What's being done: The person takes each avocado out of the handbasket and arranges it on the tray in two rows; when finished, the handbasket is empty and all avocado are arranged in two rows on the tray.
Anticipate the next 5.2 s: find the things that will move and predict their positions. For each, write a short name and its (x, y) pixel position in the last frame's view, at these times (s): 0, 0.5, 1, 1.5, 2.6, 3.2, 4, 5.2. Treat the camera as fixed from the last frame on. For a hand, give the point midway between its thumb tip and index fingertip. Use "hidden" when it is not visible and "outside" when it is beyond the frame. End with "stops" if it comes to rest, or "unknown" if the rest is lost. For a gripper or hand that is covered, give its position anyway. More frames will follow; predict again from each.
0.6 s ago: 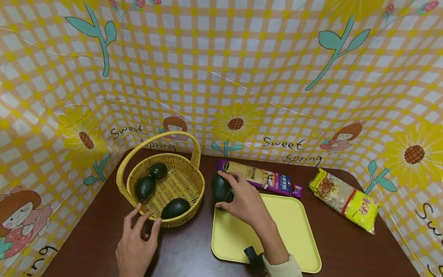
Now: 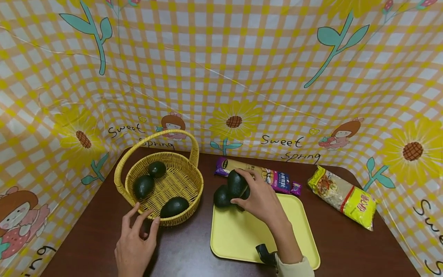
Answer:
dark green avocado: (237, 184) (249, 185) (258, 189) (261, 192) (261, 199) (261, 199) (261, 199) hidden
right hand: (244, 184) (257, 186) (265, 189) (268, 192) (267, 200) (267, 200) (265, 196) (245, 186)

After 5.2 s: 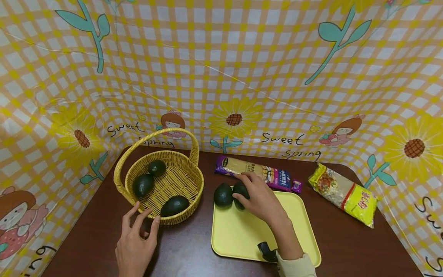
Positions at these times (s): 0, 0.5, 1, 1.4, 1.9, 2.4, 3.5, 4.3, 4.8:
right hand: (245, 184) (235, 182) (223, 181) (213, 180) (203, 183) (195, 185) (178, 174) (171, 169) (170, 165)

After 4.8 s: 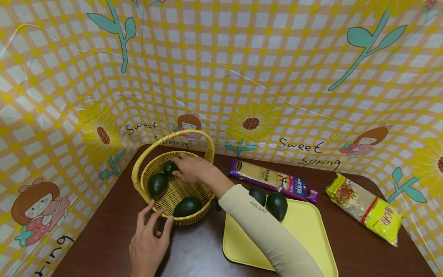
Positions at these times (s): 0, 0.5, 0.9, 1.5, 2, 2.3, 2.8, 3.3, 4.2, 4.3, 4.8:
dark green avocado: (170, 168) (170, 168) (170, 169) (172, 173) (174, 176) (173, 177) (174, 179) (175, 178) (177, 181) (178, 182) (182, 185)
right hand: (185, 166) (181, 163) (181, 165) (184, 173) (184, 176) (185, 176) (184, 178) (186, 177) (187, 182) (187, 182) (191, 185)

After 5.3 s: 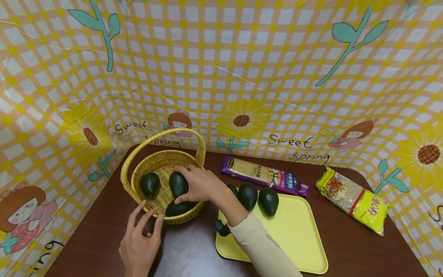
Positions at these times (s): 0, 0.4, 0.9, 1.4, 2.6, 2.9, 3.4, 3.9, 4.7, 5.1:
dark green avocado: (179, 185) (184, 186) (189, 189) (195, 195) (207, 209) (211, 211) (219, 214) (222, 216) (226, 224) (227, 227)
right hand: (187, 183) (191, 185) (196, 188) (202, 194) (213, 207) (218, 209) (226, 213) (229, 215) (233, 223) (233, 226)

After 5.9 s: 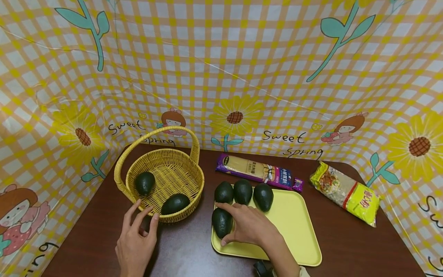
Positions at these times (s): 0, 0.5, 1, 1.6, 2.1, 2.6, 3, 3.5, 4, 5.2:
dark green avocado: (222, 222) (221, 221) (214, 229) stops
right hand: (230, 222) (230, 221) (231, 215) (218, 201) (211, 197) (199, 192) (189, 190) (181, 190) (173, 190) (162, 184)

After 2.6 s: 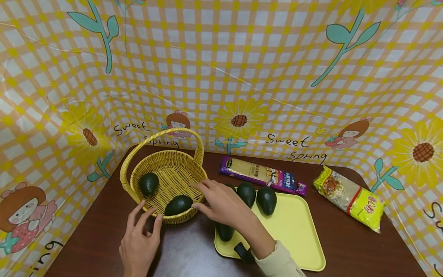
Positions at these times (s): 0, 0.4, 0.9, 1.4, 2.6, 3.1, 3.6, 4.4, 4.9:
right hand: (203, 194) (193, 192) (185, 192) (178, 191) (167, 185) (163, 183) (161, 184) stops

